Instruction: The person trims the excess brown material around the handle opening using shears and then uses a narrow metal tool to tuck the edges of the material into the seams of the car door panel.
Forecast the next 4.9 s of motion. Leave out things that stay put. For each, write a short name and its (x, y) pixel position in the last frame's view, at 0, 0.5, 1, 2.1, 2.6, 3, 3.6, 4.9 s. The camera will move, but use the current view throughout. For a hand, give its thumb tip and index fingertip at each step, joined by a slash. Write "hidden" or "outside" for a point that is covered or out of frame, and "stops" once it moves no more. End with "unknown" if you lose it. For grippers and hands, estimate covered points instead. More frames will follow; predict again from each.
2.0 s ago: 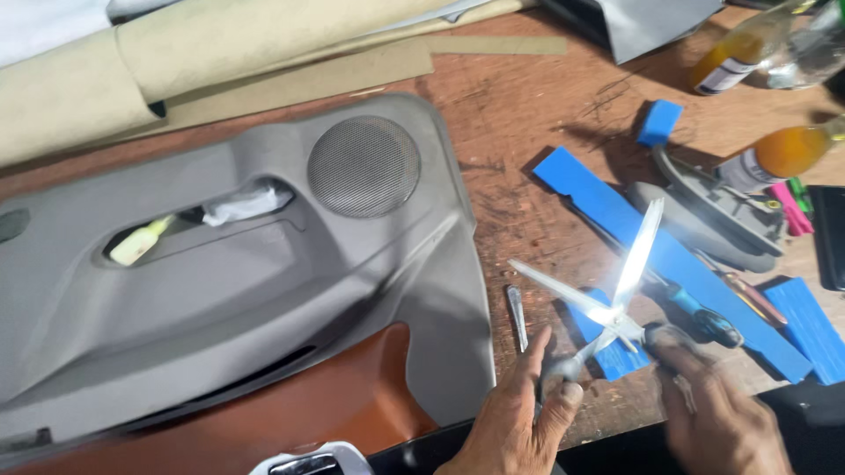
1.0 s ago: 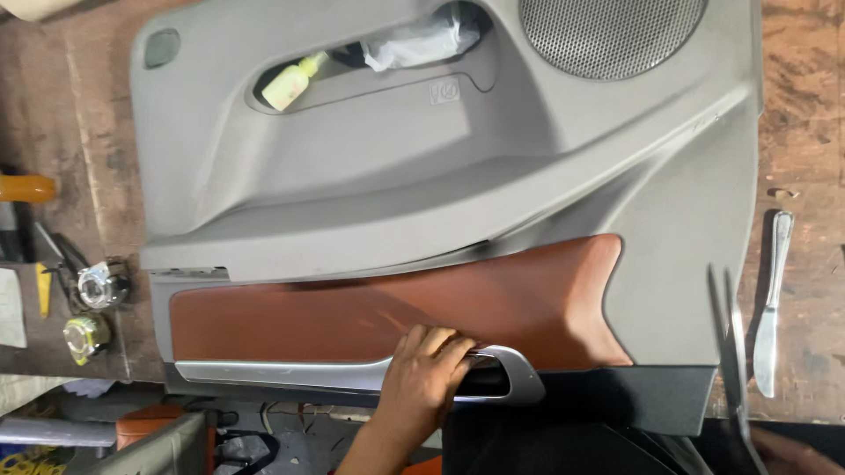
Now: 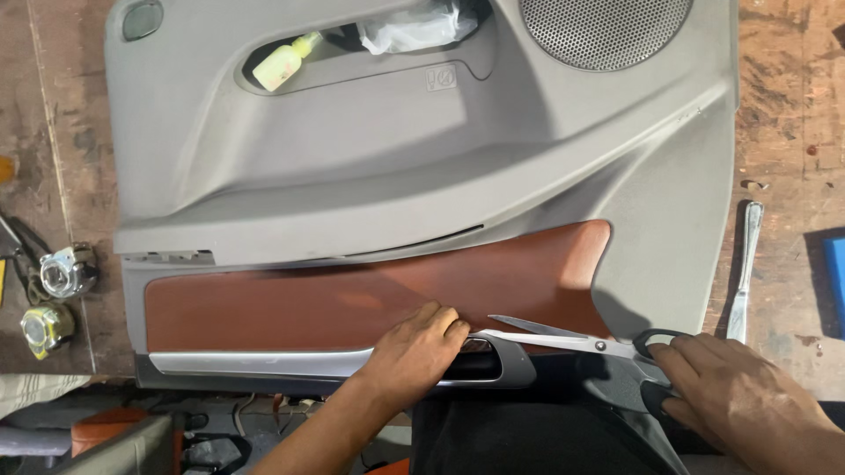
large shears with dark handles: (601, 346) (596, 342) (589, 379) (570, 333) (562, 333) (561, 328) (561, 320) (555, 320)
left hand: (450, 343)/(458, 332) (455, 341)/(454, 330) (455, 327)/(447, 324) (431, 358)/(426, 346) (444, 344)/(439, 333) (425, 353)/(420, 344) (428, 346)/(424, 336) (435, 350)/(430, 346)
right hand: (669, 410)/(663, 353) (663, 411)/(660, 352) (644, 450)/(650, 397) (653, 368)/(626, 328) (636, 380)/(628, 336) (632, 372)/(619, 325) (633, 360)/(621, 318) (628, 353)/(609, 313)

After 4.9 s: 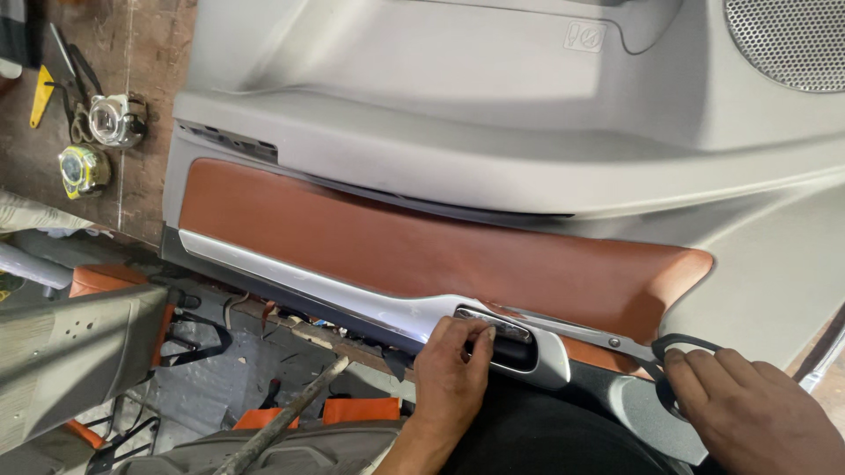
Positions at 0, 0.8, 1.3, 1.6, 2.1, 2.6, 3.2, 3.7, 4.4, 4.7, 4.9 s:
large shears with dark handles: (615, 343) (607, 338) (600, 332) (596, 331) (597, 333) (592, 337) (598, 339) (601, 352) (601, 345) (595, 342) (592, 339)
left hand: (492, 332)/(486, 326) (487, 330)/(484, 323) (488, 330)/(482, 323) (488, 331)/(483, 324) (484, 327)/(481, 319) (486, 327)/(483, 316) (502, 333)/(513, 316) (519, 334)/(516, 329) stops
right hand: (691, 405)/(683, 357) (674, 408)/(675, 352) (672, 398)/(671, 345) (658, 401)/(662, 345) (664, 405)/(663, 345) (653, 415)/(663, 373) (657, 408)/(660, 354) (647, 372)/(656, 359) (655, 370)/(664, 352) (654, 371)/(657, 343) (655, 372)/(655, 343)

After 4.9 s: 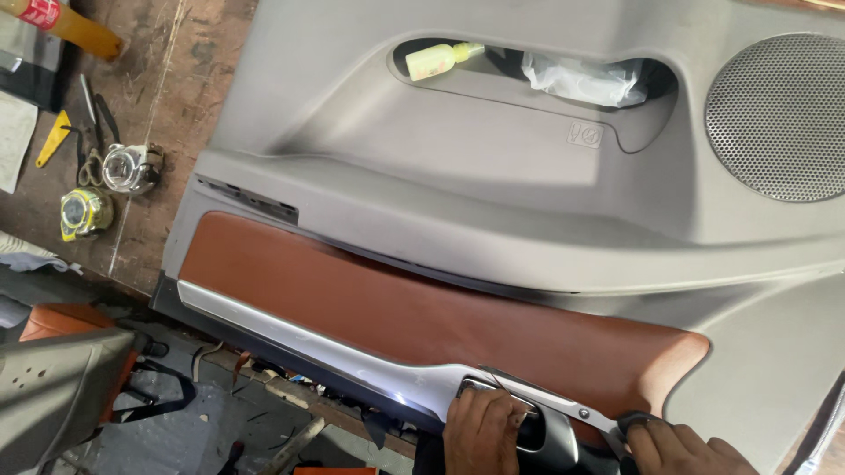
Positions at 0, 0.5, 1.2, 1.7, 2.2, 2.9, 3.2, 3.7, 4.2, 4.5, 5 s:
metal butter knife: (828, 446) (828, 446) (828, 446) (828, 446) (797, 457) (800, 427) (601, 340) (608, 347) (596, 351) (600, 358) (600, 358)
left hand: (518, 410)/(514, 405) (516, 407)/(514, 403) (369, 456)/(372, 441) (523, 415)/(526, 385) (517, 410)/(523, 387) (601, 400)/(600, 373) (564, 377)/(557, 371) (560, 389)/(550, 386) (553, 388)/(555, 381) stops
right hand: (646, 453)/(644, 422) outside/(641, 426) outside/(658, 445) outside/(716, 460) (791, 455)/(831, 474) (753, 452)/(748, 435) (585, 351)/(586, 330) (586, 352)/(586, 346) (567, 370)/(570, 369) (566, 372)/(569, 379) (565, 370)/(567, 369)

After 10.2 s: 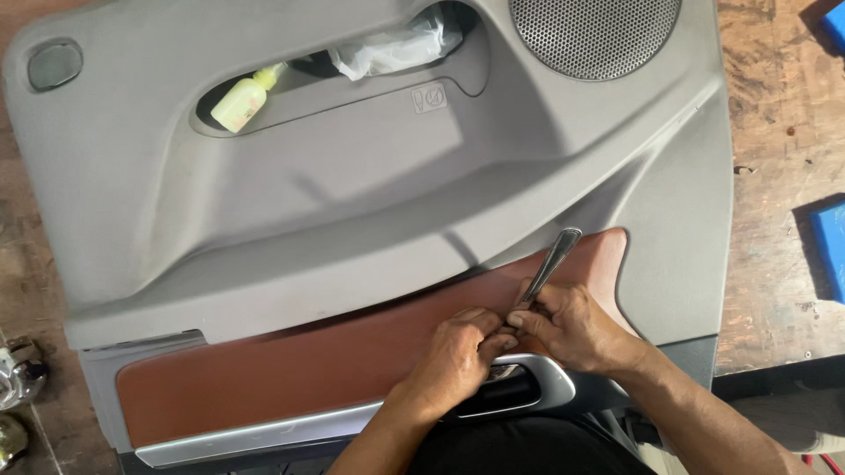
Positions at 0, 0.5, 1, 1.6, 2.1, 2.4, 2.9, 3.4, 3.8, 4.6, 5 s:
metal butter knife: (533, 289) (530, 277) (444, 289) (440, 296) (441, 300) (438, 297) (431, 298) (426, 297) (432, 297) (447, 298) (448, 299)
left hand: (515, 344)/(504, 335) (514, 338)/(509, 325) (457, 340)/(456, 338) (455, 345)/(449, 352) (453, 349)/(451, 348) (443, 346)/(444, 341) (436, 348)/(432, 348) (433, 347)/(431, 346) (435, 346)/(435, 339) (451, 348)/(451, 346) (451, 347)/(448, 345)
right hand: (512, 320)/(520, 324) (512, 313)/(516, 314) (435, 297)/(446, 285) (414, 292)/(439, 288) (420, 295)/(448, 296) (417, 292)/(445, 293) (407, 297)/(429, 300) (404, 294)/(422, 292) (415, 291)/(433, 295) (428, 290)/(447, 295) (430, 294)/(450, 295)

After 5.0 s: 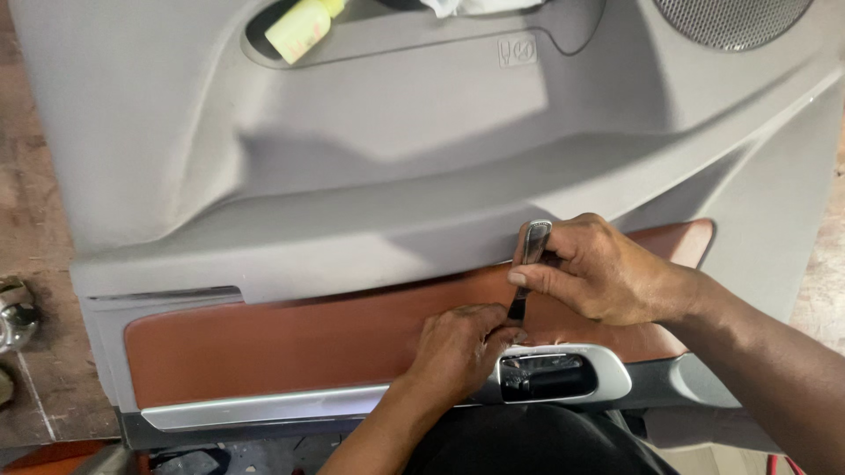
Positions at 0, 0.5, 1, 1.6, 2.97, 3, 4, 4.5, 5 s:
metal butter knife: (524, 284) (520, 286) (528, 277) (528, 275) stops
left hand: (517, 335)/(509, 331) (518, 335)/(513, 330) (524, 332)/(519, 327) (526, 330)/(505, 333) (533, 324)/(509, 336) (533, 323)/(509, 335) (517, 320)/(503, 327) stops
right hand: (516, 278)/(534, 281) (514, 299)/(526, 291) (515, 312)/(520, 299) (522, 268)/(535, 259) (527, 262)/(541, 257) (526, 262)/(541, 258) (525, 250)/(546, 252) stops

